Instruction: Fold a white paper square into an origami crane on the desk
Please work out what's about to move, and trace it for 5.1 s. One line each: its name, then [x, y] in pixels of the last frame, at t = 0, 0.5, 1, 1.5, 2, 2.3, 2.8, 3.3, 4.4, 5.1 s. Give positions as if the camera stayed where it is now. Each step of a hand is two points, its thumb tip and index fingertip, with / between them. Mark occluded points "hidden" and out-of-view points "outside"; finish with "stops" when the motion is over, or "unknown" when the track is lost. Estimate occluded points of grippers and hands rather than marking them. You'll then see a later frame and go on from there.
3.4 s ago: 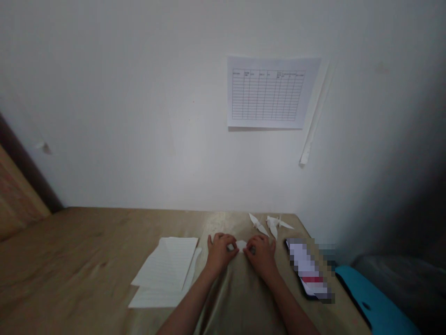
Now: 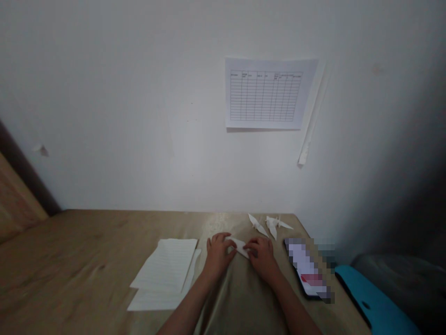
white folded origami paper: [240, 247] [240, 250] [241, 252] [238, 256] [240, 253] stops
left hand: [232, 250]/[234, 247] [240, 253]/[240, 247] [230, 256]/[242, 247] [236, 262]/[239, 253] [237, 260]/[238, 255] [238, 256]/[237, 257] [237, 253]/[236, 254] [236, 255]/[236, 255] [235, 256]/[237, 245] [230, 259]/[237, 245]
right hand: [250, 253]/[243, 251] [250, 253]/[243, 252] [252, 254]/[241, 247] [245, 260]/[239, 257] [245, 256]/[243, 257] [246, 255]/[245, 255] [246, 251]/[247, 254] [246, 251]/[247, 254] [245, 251]/[246, 248] [252, 253]/[245, 247]

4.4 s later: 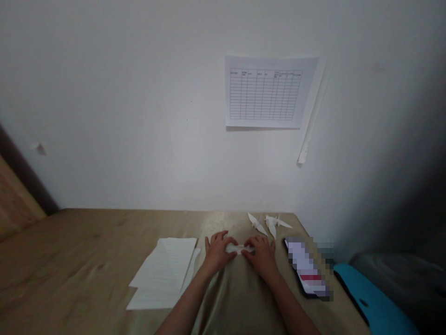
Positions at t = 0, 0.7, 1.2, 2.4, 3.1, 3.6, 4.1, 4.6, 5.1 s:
right hand: [245, 250]/[245, 247] [251, 252]/[244, 246] [251, 253]/[244, 247] [255, 253]/[243, 245] [244, 250]/[244, 249] stops

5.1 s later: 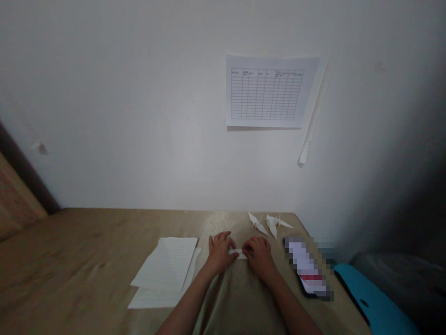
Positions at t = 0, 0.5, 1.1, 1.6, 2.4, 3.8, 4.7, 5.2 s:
white folded origami paper: [240, 253] [240, 254] [240, 253] [240, 253] [243, 243] stops
left hand: [236, 255]/[235, 249] [236, 256]/[235, 250] [235, 255]/[237, 248] [235, 255]/[237, 249] [239, 246]/[240, 246] stops

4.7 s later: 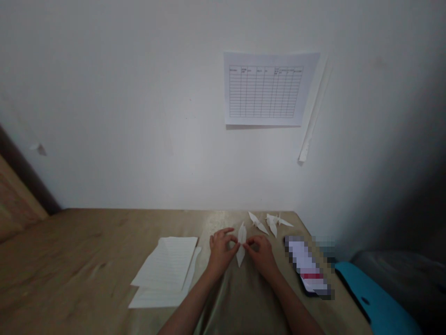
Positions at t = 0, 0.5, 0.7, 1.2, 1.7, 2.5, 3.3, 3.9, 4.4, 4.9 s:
left hand: [237, 245]/[238, 244] [237, 245]/[238, 245] [238, 245]/[238, 246] [240, 245]/[242, 243] [238, 245]/[241, 243] [237, 244]/[238, 245] [242, 246]/[242, 251] [237, 248]/[236, 250] [233, 245]/[231, 247] [226, 242]/[228, 242]
right hand: [245, 243]/[246, 245] [245, 244]/[246, 246] [242, 244]/[245, 248] [245, 243]/[244, 244] [246, 242]/[247, 241] [248, 244]/[247, 245] [245, 247]/[244, 250] [249, 245]/[247, 248] [251, 245]/[249, 247] [254, 243]/[252, 245]

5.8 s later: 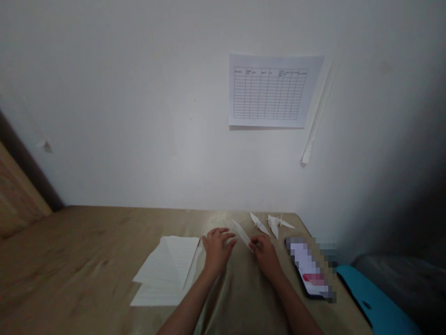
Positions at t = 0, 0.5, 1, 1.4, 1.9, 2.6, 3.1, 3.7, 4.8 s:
white folded origami paper: [242, 235] [241, 239] [241, 241] [244, 244] [242, 244] [244, 242] [244, 243] [243, 245] [244, 250]
left hand: [234, 240]/[235, 236] [234, 241]/[237, 237] [235, 241]/[237, 240] [239, 245]/[239, 246] [239, 246]/[239, 248] [241, 246]/[243, 244] [241, 247]/[243, 243] [236, 246]/[244, 243] [244, 248]/[243, 249]

